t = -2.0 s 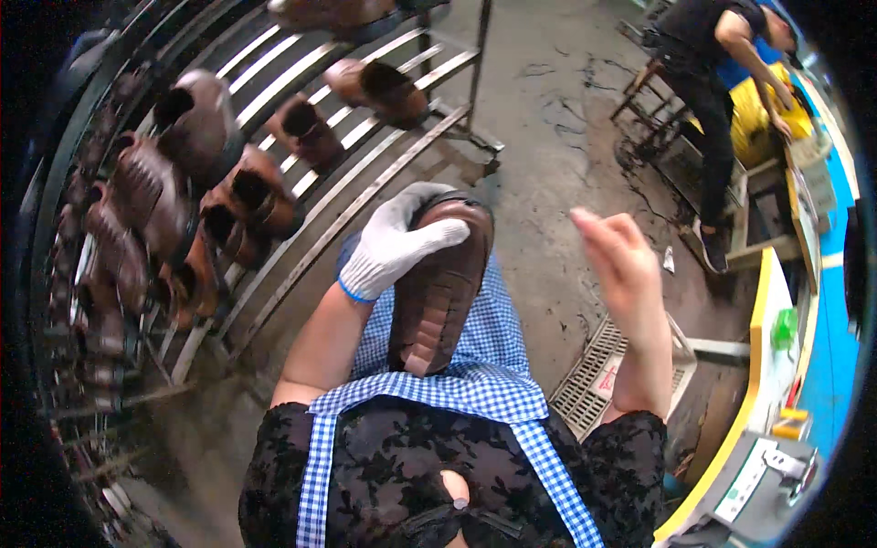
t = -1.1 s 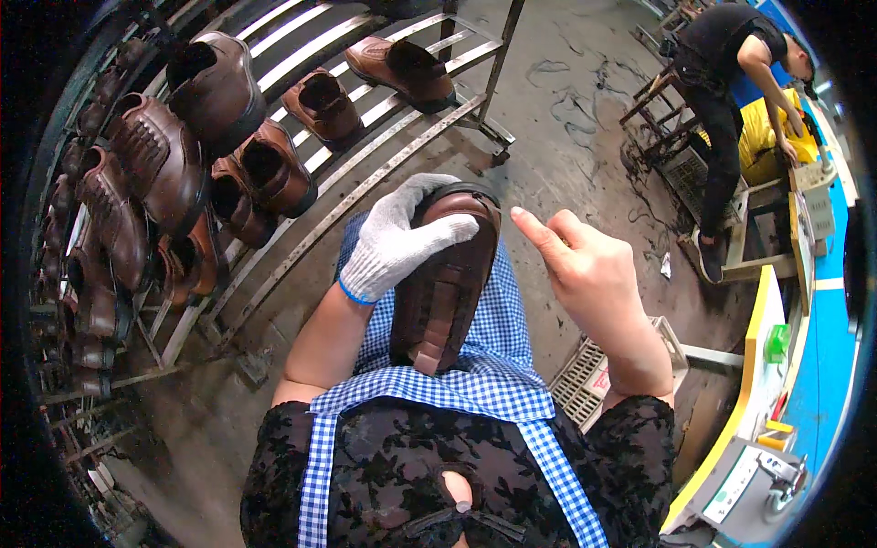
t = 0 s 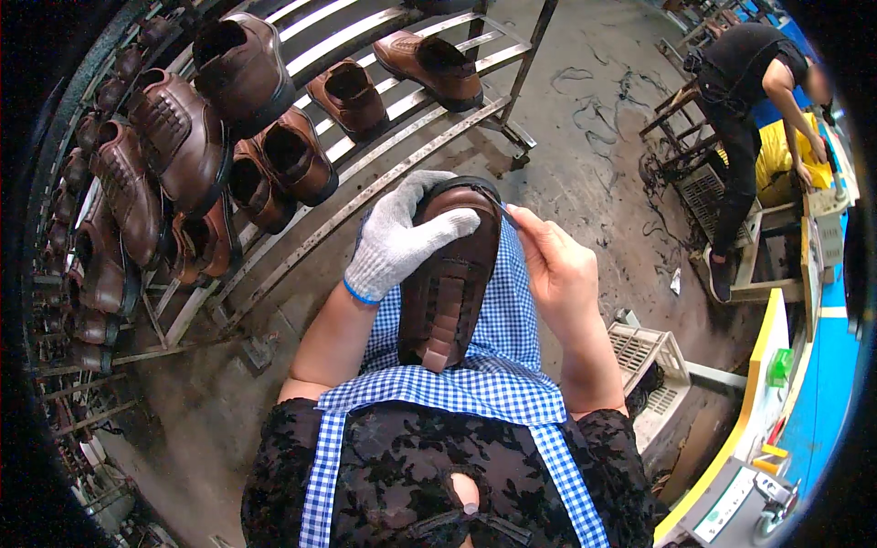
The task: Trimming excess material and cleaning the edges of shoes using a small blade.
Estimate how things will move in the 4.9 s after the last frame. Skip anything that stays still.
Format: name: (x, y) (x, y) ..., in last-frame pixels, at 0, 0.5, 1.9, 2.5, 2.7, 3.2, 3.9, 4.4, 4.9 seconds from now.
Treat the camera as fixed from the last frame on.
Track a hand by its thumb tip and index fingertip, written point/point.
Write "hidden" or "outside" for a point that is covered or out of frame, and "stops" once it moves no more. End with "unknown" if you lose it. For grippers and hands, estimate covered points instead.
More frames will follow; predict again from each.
small metal blade: (503, 207) (507, 207) (500, 206) (508, 203) (518, 204) (521, 239) (514, 230) (505, 226) (502, 226)
left hand: (471, 221)/(455, 185) (474, 225)/(458, 188) (473, 226)/(457, 191) (483, 245)/(470, 202) stops
right hand: (521, 235)/(514, 207) (540, 245)/(522, 213) (518, 235)/(512, 212) (524, 235)/(519, 211) (534, 242)/(530, 215) (545, 272)/(536, 246) (535, 259)/(528, 234) (517, 254)/(515, 233) (506, 255)/(506, 234)

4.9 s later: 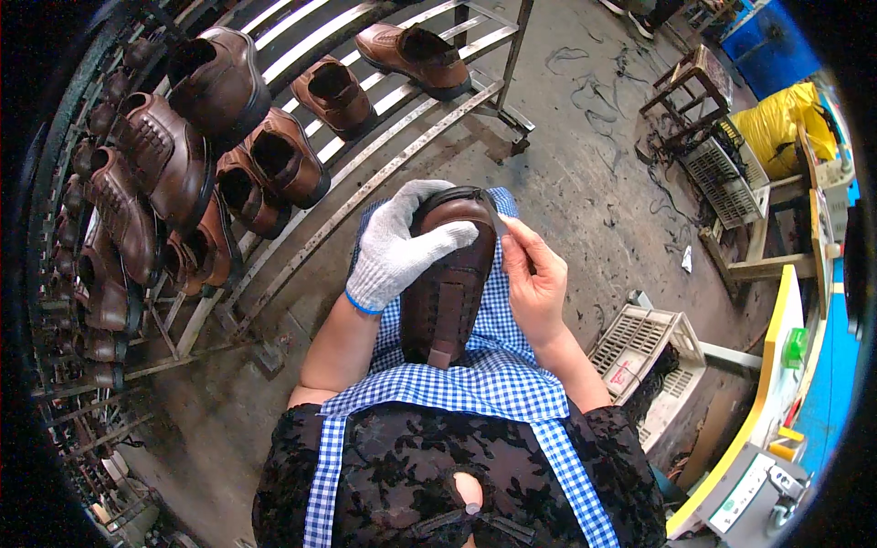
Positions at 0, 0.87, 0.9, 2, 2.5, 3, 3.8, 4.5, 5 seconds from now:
small metal blade: (496, 214) (503, 216) (503, 216) (504, 214) (512, 230) (524, 229) (513, 227) (525, 233) (521, 232)
left hand: (468, 232)/(449, 192) (469, 234)/(451, 194) (469, 233)/(450, 194) (470, 236)/(451, 194) (479, 246)/(459, 199) (492, 252)/(472, 203) (485, 249)/(462, 200) (487, 257)/(463, 204) (487, 258)/(465, 204)
right hand: (502, 244)/(501, 222) (523, 246)/(514, 222) (523, 246)/(514, 221) (514, 237)/(509, 216) (550, 259)/(532, 233) (567, 256)/(542, 235) (522, 253)/(515, 232) (552, 255)/(540, 234) (546, 253)/(534, 231)

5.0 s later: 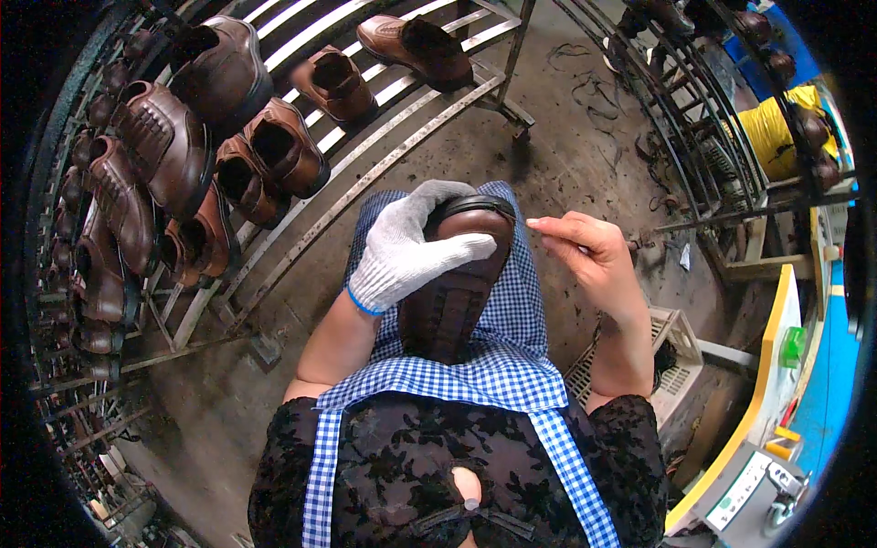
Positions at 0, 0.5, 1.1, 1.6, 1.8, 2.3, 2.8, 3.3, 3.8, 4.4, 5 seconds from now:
small metal blade: (521, 223) (530, 234) (541, 246) (534, 237) (531, 234) (530, 232) (525, 230) (533, 242) (505, 231) (532, 240) (539, 248)
left hand: (486, 248)/(465, 195) (507, 262)/(490, 216) (492, 257)/(475, 205) stops
right hand: (545, 245)/(533, 222) (539, 262)/(514, 245) (578, 271)/(555, 247) (583, 266)/(555, 241) (582, 263)/(551, 240) (579, 259)/(548, 237) (571, 254)/(543, 233) (586, 265)/(555, 244) (537, 266)/(516, 238) (581, 269)/(549, 245) (587, 274)/(560, 253)

